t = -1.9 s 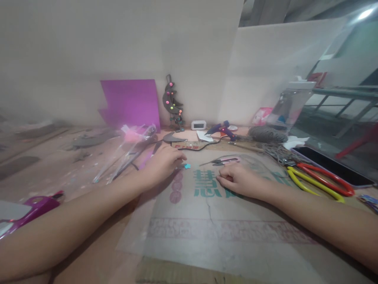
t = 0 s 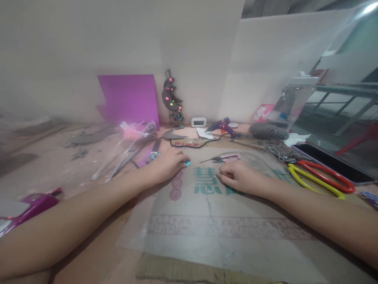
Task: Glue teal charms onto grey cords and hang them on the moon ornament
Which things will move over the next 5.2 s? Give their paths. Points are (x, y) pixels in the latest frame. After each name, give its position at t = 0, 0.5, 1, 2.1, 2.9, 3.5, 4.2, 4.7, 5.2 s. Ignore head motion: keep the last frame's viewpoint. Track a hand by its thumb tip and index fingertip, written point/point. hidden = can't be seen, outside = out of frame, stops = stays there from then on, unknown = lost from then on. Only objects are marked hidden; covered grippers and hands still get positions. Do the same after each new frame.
teal charm: (187, 163) (188, 164) (187, 165) hidden hidden hidden (196, 165) stops
left hand: (186, 164)/(190, 162) (186, 164)/(188, 164) (188, 166)/(187, 165) (195, 166)/(194, 170) (195, 167)/(195, 171) (195, 168)/(195, 172) (195, 165)/(194, 170) (194, 162)/(192, 171) (193, 164)/(192, 169)
right hand: (219, 176)/(231, 179) (219, 176)/(232, 180) (220, 176)/(232, 179) (224, 160)/(219, 151) (230, 152)/(228, 155) (228, 157)/(225, 154) (227, 157)/(224, 155) (223, 162)/(217, 158) (213, 159)/(211, 158)

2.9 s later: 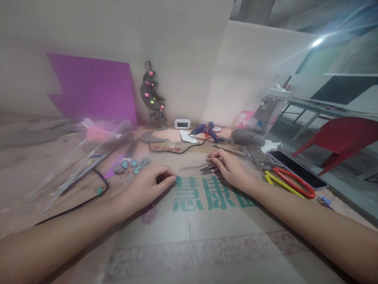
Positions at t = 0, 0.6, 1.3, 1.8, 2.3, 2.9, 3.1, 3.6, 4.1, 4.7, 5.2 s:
teal charm: hidden hidden (177, 175) (177, 174) (177, 174) (185, 170) (181, 168) (186, 171) stops
blue hot glue gun: (205, 129) (205, 129) (205, 129) (205, 129) (205, 129) (205, 129) (205, 129) (205, 129) (205, 130) (230, 148) (221, 174)
short grey cord: (190, 167) (190, 167) (190, 167) (190, 167) (187, 166) (202, 157) (200, 189) (197, 190) (197, 190) (197, 190) hidden
left hand: (175, 178)/(175, 182) (176, 178)/(175, 183) (176, 176)/(174, 181) (174, 173)/(172, 181) (173, 174)/(172, 179) (183, 172)/(180, 177) (179, 168)/(176, 174) (182, 172)/(178, 176) (181, 171)/(177, 175) (179, 171)/(177, 175) (177, 172)/(176, 176)
right hand: (214, 159)/(211, 161) (211, 164)/(208, 161) (210, 164)/(207, 162) (205, 171)/(200, 165) (195, 167)/(193, 165) (211, 161)/(205, 160) (206, 189)/(203, 180) (221, 141)/(220, 132) (207, 137)/(208, 133) (218, 154)/(216, 154) (210, 182)/(210, 179)

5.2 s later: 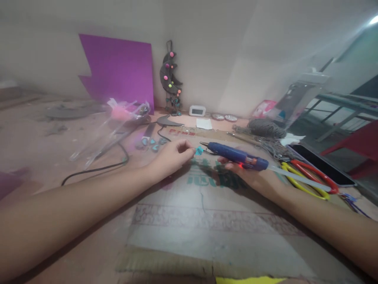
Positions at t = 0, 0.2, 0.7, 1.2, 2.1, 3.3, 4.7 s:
right hand: (224, 164)/(224, 162) (224, 163)/(229, 165) stops

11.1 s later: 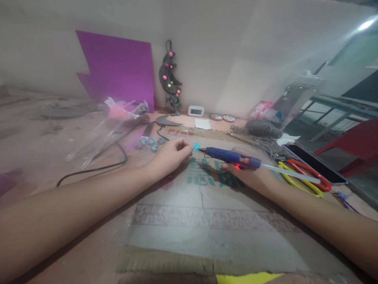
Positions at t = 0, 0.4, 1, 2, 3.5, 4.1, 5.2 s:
teal charm: (196, 147) (196, 148) (197, 148) (198, 149) (204, 163) (204, 165) (204, 154)
blue hot glue gun: (232, 158) (233, 156) (219, 112) (217, 116) stops
short grey cord: hidden hidden (205, 167) (205, 168) (205, 158) stops
left hand: (193, 149)/(189, 154) (194, 148)/(190, 155) (193, 149)/(191, 155) (194, 150)/(190, 154) (202, 161)/(199, 166) (200, 164)/(199, 167) (200, 155)/(199, 161)
right hand: (222, 164)/(233, 166) (222, 163)/(233, 165) (215, 120)/(219, 121) (208, 169)/(210, 172) (206, 158)/(206, 162) (206, 159)/(204, 162) (207, 155)/(203, 154)

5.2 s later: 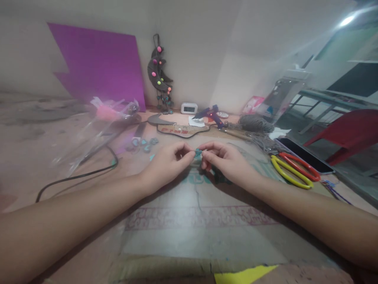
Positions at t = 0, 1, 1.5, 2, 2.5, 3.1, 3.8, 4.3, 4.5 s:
right hand: (201, 153)/(197, 152) (201, 157)/(201, 159) (201, 154)/(199, 155) (200, 154)/(202, 157) (200, 155)/(199, 158) (199, 156)/(201, 160) (200, 154)/(201, 156) (199, 156)/(200, 161) (199, 157)/(200, 160)

